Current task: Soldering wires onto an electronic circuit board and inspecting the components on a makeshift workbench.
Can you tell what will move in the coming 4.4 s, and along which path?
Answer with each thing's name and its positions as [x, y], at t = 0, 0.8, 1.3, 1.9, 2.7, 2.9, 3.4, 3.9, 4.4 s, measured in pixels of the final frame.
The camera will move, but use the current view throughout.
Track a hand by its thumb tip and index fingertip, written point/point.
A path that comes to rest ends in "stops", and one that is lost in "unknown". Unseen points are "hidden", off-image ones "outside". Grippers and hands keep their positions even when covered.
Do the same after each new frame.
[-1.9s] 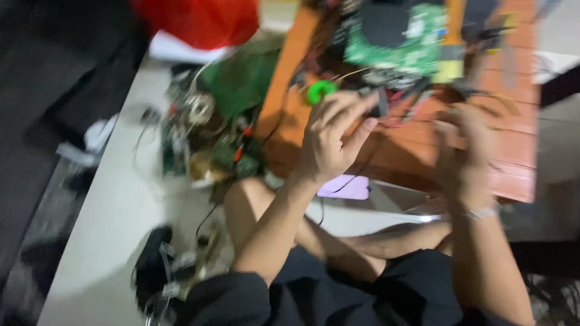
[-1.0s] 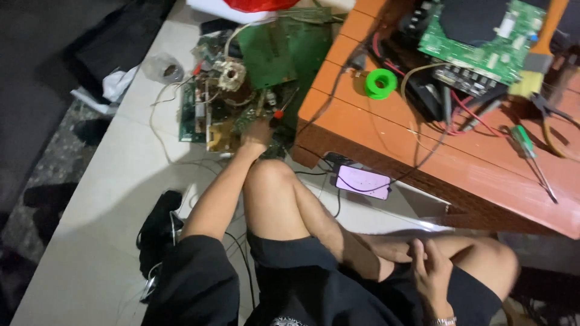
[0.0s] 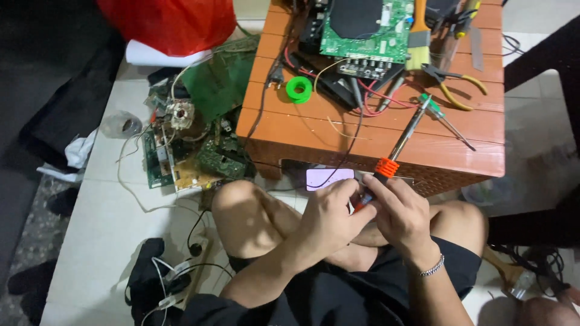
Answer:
orange and black soldering iron: [386, 168] [402, 146] [403, 148] [421, 141] [382, 119] [394, 101] [372, 101] [412, 126] [405, 135]
green solder spool: [298, 89] [303, 119] [358, 172] [356, 172] [316, 138] [313, 130] [322, 122] [316, 128] [316, 128]
thin yellow wire: [316, 91] [316, 91] [316, 91] [316, 91] [316, 91] [316, 91] [316, 91] [296, 85] [296, 84]
left hand: [375, 199]/[360, 204] [307, 127]/[303, 125] [358, 179]/[358, 178] [364, 179]/[359, 175] [326, 144]/[310, 133] [323, 134]/[310, 128] [331, 126]/[329, 110] [313, 111]/[313, 111] [313, 113]/[312, 114]
right hand: [377, 195]/[367, 179] [374, 173]/[379, 156] [377, 167]/[384, 163] [394, 160]/[401, 157] [374, 138]/[368, 132] [382, 122]/[374, 116] [356, 121]/[353, 118] [440, 134]/[427, 131] [433, 134]/[417, 137]

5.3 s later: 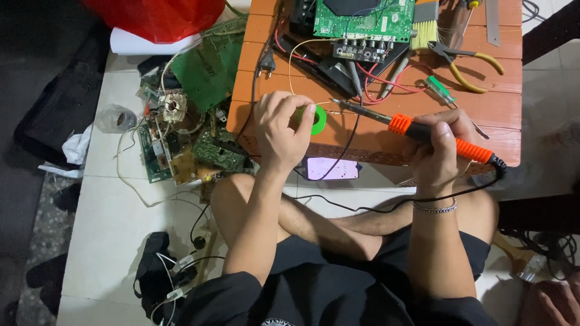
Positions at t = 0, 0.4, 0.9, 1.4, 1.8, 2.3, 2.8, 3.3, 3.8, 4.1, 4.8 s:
orange and black soldering iron: [410, 128] [410, 128] [410, 130] [411, 131] [411, 132] [409, 132] [409, 135] [408, 135] [411, 131] [422, 125] [486, 72]
thin yellow wire: [290, 71] [290, 71] [290, 71] [291, 71] [291, 71] [291, 71] [292, 70] [292, 69] [292, 69] [288, 68] outside
left hand: [310, 105]/[309, 106] [310, 106]/[309, 108] [311, 106]/[310, 109] [312, 107]/[311, 110] [311, 107]/[311, 110] [312, 109]/[311, 110] [311, 109]/[312, 112] [312, 109]/[311, 112] [310, 108]/[311, 111] [308, 103]/[308, 105] outside
right hand: [441, 123]/[420, 128] [442, 125]/[420, 123] [447, 126]/[421, 122] [447, 127]/[421, 125] [448, 127]/[422, 125] [447, 129]/[421, 126] [445, 129]/[420, 127] [442, 127]/[418, 126] [448, 127]/[421, 123] [465, 128]/[435, 124] [536, 79]/[501, 81]

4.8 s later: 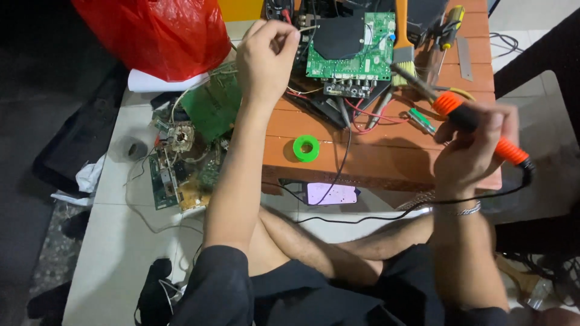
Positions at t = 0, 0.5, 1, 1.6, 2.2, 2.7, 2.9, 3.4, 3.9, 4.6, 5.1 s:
orange and black soldering iron: [455, 109] [446, 61] [437, 64] [420, 70] [415, 71] [415, 71] [417, 69] [416, 69] [416, 70] [420, 69] [422, 68]
thin yellow wire: [297, 33] [327, 18] [357, 14] [362, 21] stops
left hand: [293, 33]/[295, 38] [322, 17]/[321, 21] [368, 9]/[361, 17] [368, 12]/[363, 23] stops
right hand: [496, 115]/[470, 116] [459, 73]/[455, 62] [444, 72]/[443, 64] [425, 79]/[427, 70] [418, 79]/[422, 70] [419, 80]/[421, 70] [421, 77]/[423, 68] [421, 75]/[423, 68] [420, 75]/[423, 68] [426, 80]/[429, 71] [428, 77]/[429, 68]

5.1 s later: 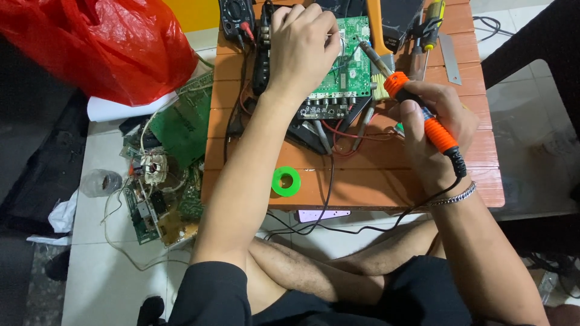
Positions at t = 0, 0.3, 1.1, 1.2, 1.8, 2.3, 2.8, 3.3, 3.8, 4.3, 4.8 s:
thin yellow wire: [330, 35] [330, 35] [331, 35] [331, 36] [331, 35] [331, 36] [331, 35] [333, 35] [342, 36] [346, 40] [346, 39]

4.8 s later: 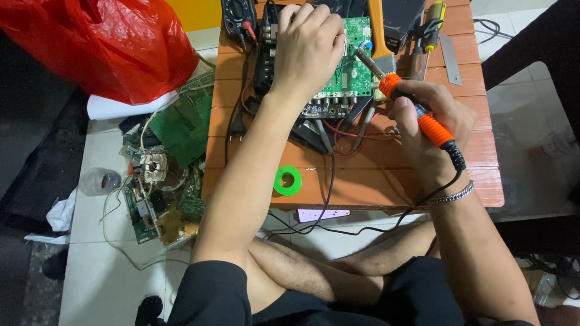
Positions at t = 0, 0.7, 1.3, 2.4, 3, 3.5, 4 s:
orange and black soldering iron: [397, 91] [396, 91] [396, 91] [399, 91] [401, 91] [416, 81] [323, 138]
thin yellow wire: [347, 40] [347, 40] [346, 40] [346, 40] [348, 39] [330, 28] [330, 28]
left hand: [340, 27]/[338, 33] [339, 27]/[337, 34] [338, 28]/[336, 35] [340, 28]/[336, 33] [342, 26]/[339, 33] [340, 10]/[328, 7] [321, 179]/[323, 164]
right hand: [403, 97]/[402, 90] [403, 96]/[401, 88] [403, 99]/[400, 90] [406, 98]/[404, 89] [407, 98]/[407, 88] [419, 94]/[424, 81] [347, 159]/[329, 131]

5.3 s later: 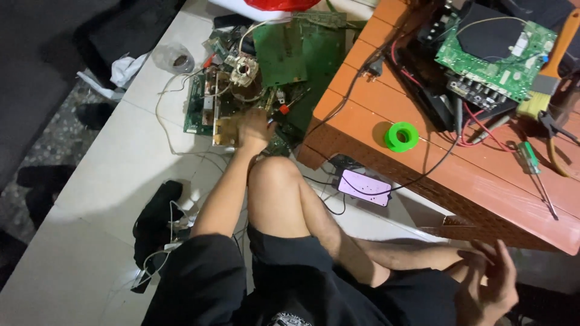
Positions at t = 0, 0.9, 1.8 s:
orange and black soldering iron: [282, 110] [291, 123] [291, 123]
green solder spool: [401, 137] [393, 130] [392, 110]
left hand: [276, 122]/[264, 115] [418, 146]/[414, 123] [408, 125]/[410, 107]
right hand: [482, 255]/[498, 241] [529, 185]/[536, 186] outside

